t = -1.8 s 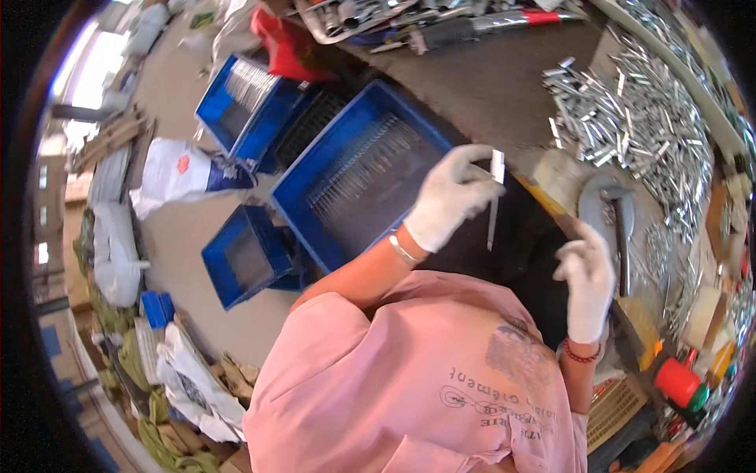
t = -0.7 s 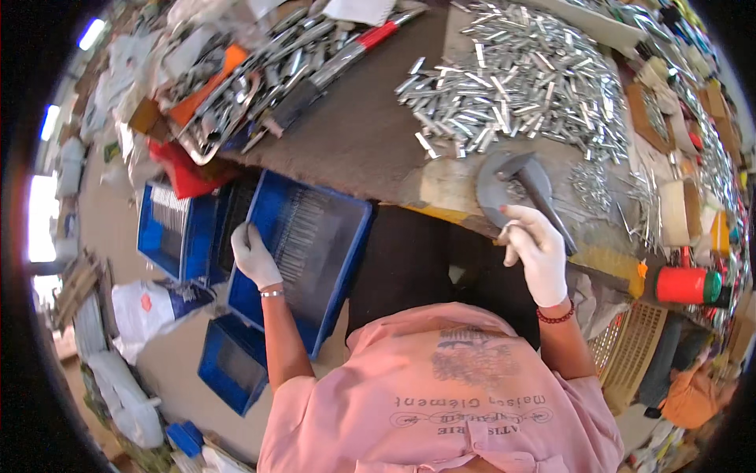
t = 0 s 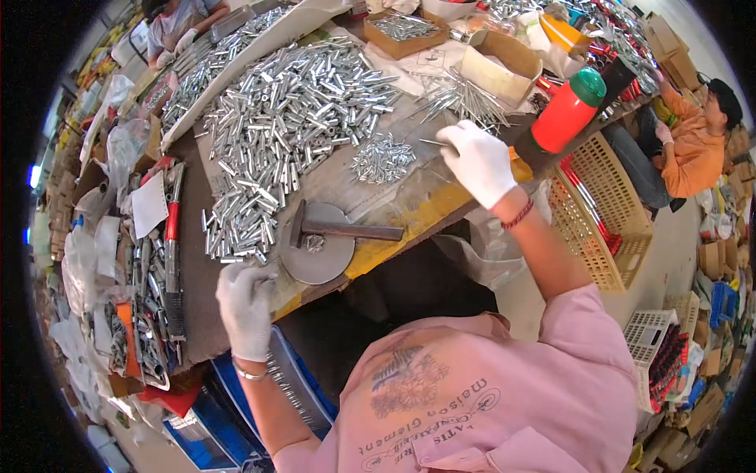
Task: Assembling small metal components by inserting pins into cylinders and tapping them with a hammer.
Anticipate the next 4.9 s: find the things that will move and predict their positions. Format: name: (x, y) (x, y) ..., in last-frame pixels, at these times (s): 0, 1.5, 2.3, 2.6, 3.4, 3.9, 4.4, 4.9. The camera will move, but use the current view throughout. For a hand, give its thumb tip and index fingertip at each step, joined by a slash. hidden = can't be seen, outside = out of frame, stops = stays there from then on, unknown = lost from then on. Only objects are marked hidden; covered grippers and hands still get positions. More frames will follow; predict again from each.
wooden-handled hammer: (337, 229) (337, 229) (337, 229) (337, 229) (337, 229) (337, 229) (330, 226) (336, 256)
small silver metal cylinder: (267, 277) (314, 278) (315, 283) (316, 283) (319, 278) stops
thin metal pin: (432, 142) (331, 269) (330, 274) (340, 265) (330, 271) (336, 265) stops
left hand: (270, 285)/(264, 278) (313, 287)/(309, 280) stops
right hand: (445, 150)/(443, 142) (354, 261)/(350, 262) (350, 266)/(344, 264) (409, 181)/(408, 179) (328, 258)/(307, 256) (323, 266)/(295, 257) (362, 231)/(336, 213) (382, 251)/(346, 242)

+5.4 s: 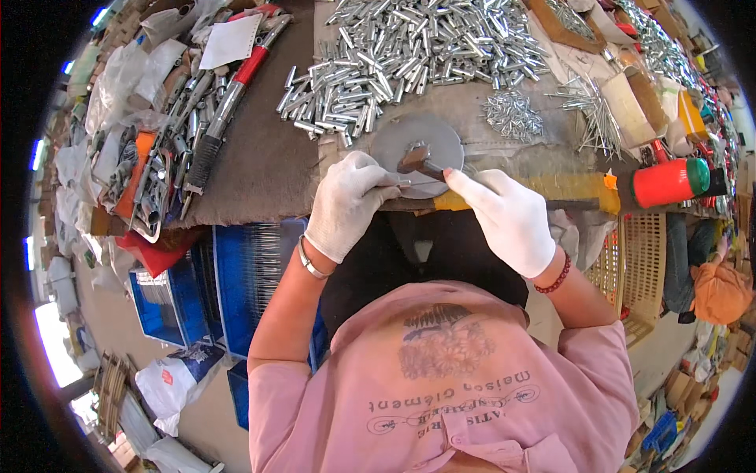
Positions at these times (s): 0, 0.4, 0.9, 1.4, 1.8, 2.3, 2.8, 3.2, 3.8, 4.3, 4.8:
wooden-handled hammer: (436, 171) (442, 166) (439, 145) stops
small silver metal cylinder: (400, 183) (400, 185) (399, 189) (401, 186) (359, 192) (275, 316) hidden hidden hidden hidden hidden
thin metal pin: (424, 182) (426, 184) (423, 199) (416, 222) (381, 229) (294, 317) hidden hidden hidden hidden hidden
small silver metal cylinder: hidden hidden hidden hidden hidden hidden hidden hidden (355, 153) (398, 170) (404, 176)
thin metal pin: hidden hidden hidden hidden hidden hidden hidden hidden hidden (552, 131) (421, 180)
left hand: (391, 193)/(390, 186) (390, 194)/(392, 185) (389, 196)/(392, 182) (387, 207)/(375, 174) (365, 213)/(337, 182) (276, 314)/(271, 316) (270, 307)/(261, 310) (264, 199)/(260, 189) (349, 162)/(353, 151) (394, 179)/(393, 170) (397, 185)/(396, 176)
right hand: (477, 201)/(448, 175) (473, 196)/(455, 167) (445, 210)/(451, 205) (423, 247)/(418, 236) (398, 254)/(386, 227) (449, 162)/(438, 131) (458, 168)/(449, 138) (438, 185)/(424, 162) (513, 170)/(513, 159) (563, 134)/(561, 132) (439, 184)/(440, 184)

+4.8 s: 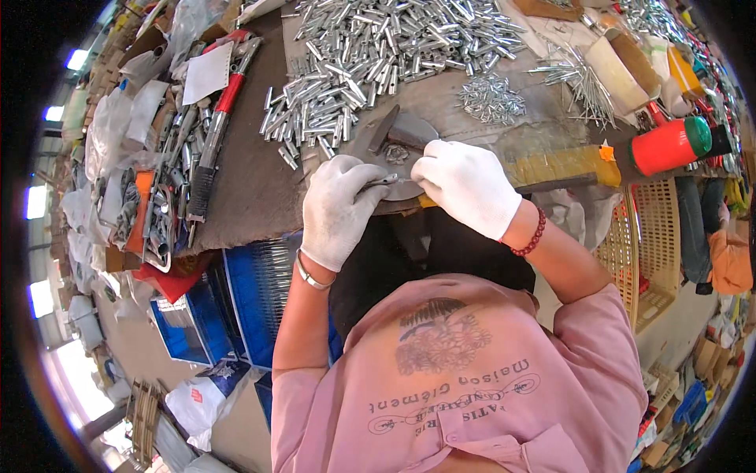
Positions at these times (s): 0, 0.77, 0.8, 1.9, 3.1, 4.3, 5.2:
small silver metal cylinder: (387, 179) (384, 188) (384, 189) (388, 186) (390, 186) (387, 191) (350, 211)
thin metal pin: (405, 180) (395, 188) (395, 187) (422, 178) hidden (412, 201) (373, 243)
left hand: (381, 189)/(379, 180) (377, 196)/(380, 187) (377, 196)/(380, 187) (379, 196)/(378, 189) (384, 197)/(380, 190) (377, 197)/(375, 186) (354, 235)/(337, 205)
right hand: (424, 181)/(424, 181) (415, 186)/(412, 186) (416, 187)/(412, 186) (488, 120)/(487, 115) (411, 176)/(383, 144) (429, 210)/(433, 200) (384, 262)/(380, 246)

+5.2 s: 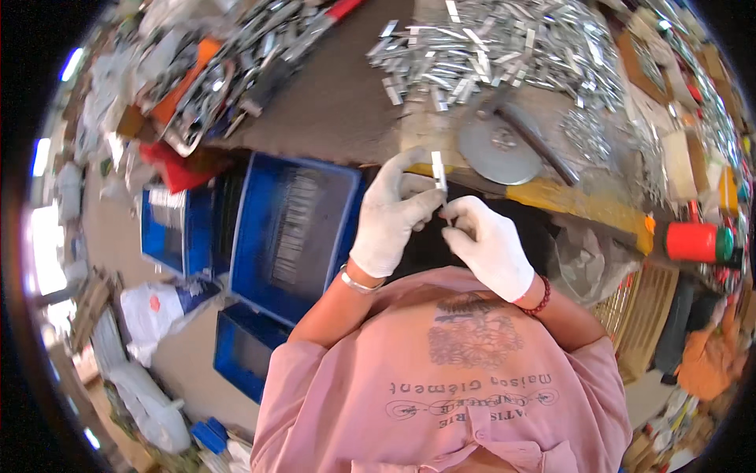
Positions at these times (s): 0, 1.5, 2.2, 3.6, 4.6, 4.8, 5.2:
small silver metal cylinder: hidden hidden (379, 91) (487, 161) stops
thin metal pin: hidden hidden hidden (503, 167) (519, 172) (520, 172) hidden
left hand: (439, 194)/(425, 158) (258, 258)/(255, 259) (383, 103)/(379, 85) (477, 166)/(480, 158) (482, 169)/(486, 162) (481, 169)/(486, 163) (476, 169)/(484, 161)
right hand: (447, 234)/(448, 216) (513, 186)/(501, 166) (618, 195)/(617, 192) (528, 180)/(525, 177) (576, 147)/(575, 146) (566, 146)/(566, 144) (504, 164)/(506, 163)

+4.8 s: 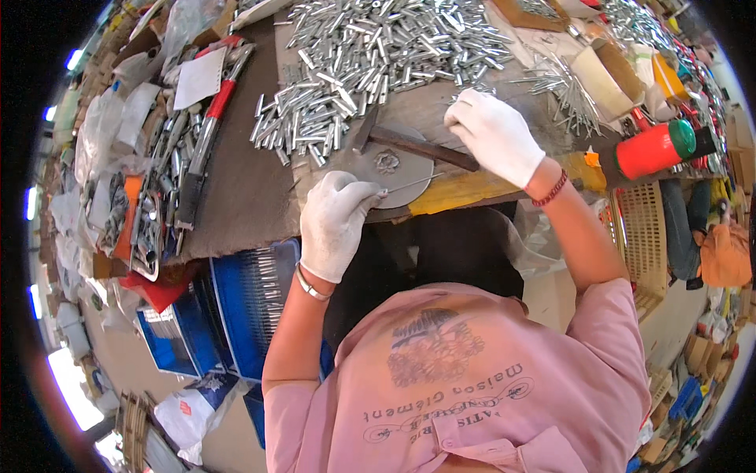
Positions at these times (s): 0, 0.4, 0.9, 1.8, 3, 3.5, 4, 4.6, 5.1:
wooden-handled hammer: (413, 145) (413, 145) (413, 145) (414, 167) (413, 146) stops
small silver metal cylinder: (380, 193) (382, 192) (376, 190) (380, 192) (311, 219) (284, 338) hidden hidden hidden
thin metal pin: (413, 183) hidden hidden (406, 184) (344, 259) (301, 337) hidden hidden hidden
small silver metal cylinder: hidden hidden hidden hidden hidden hidden hidden (304, 148) (311, 174)
left hand: (376, 200)/(375, 193) (373, 202)/(374, 193) (374, 202)/(373, 195) (372, 200)/(371, 191) (323, 239)/(297, 215) (280, 339)/(275, 341) (270, 352)/(268, 351) (303, 154)/(302, 144) (305, 173)/(302, 165)
right hand: (454, 131)/(454, 129) (394, 185)/(395, 183) (393, 187)/(392, 185) (452, 195)/(430, 165) (412, 221)/(394, 191) (441, 161)/(427, 138) (434, 173)/(419, 153) (424, 196)/(407, 184) (531, 142)/(527, 127)

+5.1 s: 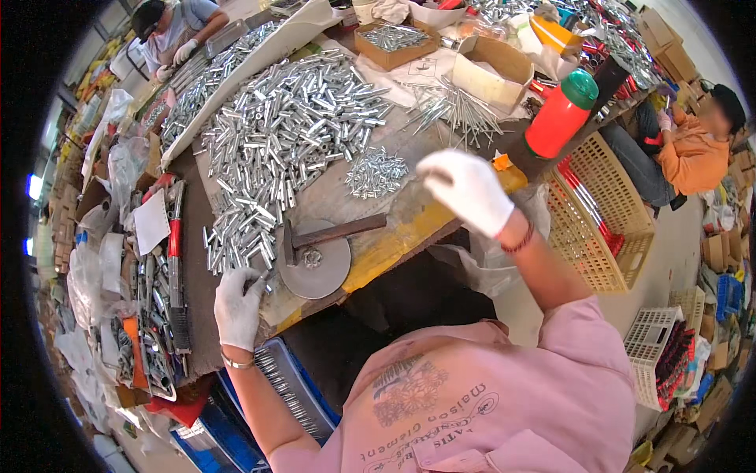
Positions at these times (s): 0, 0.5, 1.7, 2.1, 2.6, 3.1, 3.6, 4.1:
small silver metal cylinder: (265, 284) (262, 284) (267, 284) (264, 284) (265, 285) (265, 289) (259, 293) (304, 287)
thin metal pin: hidden hidden hidden hidden hidden hidden (415, 162) (334, 270)
bunch of thin metal pins: (457, 110) (439, 117) (430, 148) (429, 158) stops
left hand: (259, 284)/(255, 278) (248, 285)/(247, 278) (259, 292)/(247, 275) (259, 295)/(243, 275) (261, 296)/(248, 277) (263, 300)/(246, 281) (260, 296)/(247, 279) (304, 294)/(299, 286)
right hand: (431, 181)/(422, 169) (425, 114)/(422, 107) (437, 144)/(443, 135) (495, 124)/(486, 115) (486, 137)/(483, 134) (398, 102)/(415, 95) (433, 170)/(438, 168) (350, 264)/(347, 266)

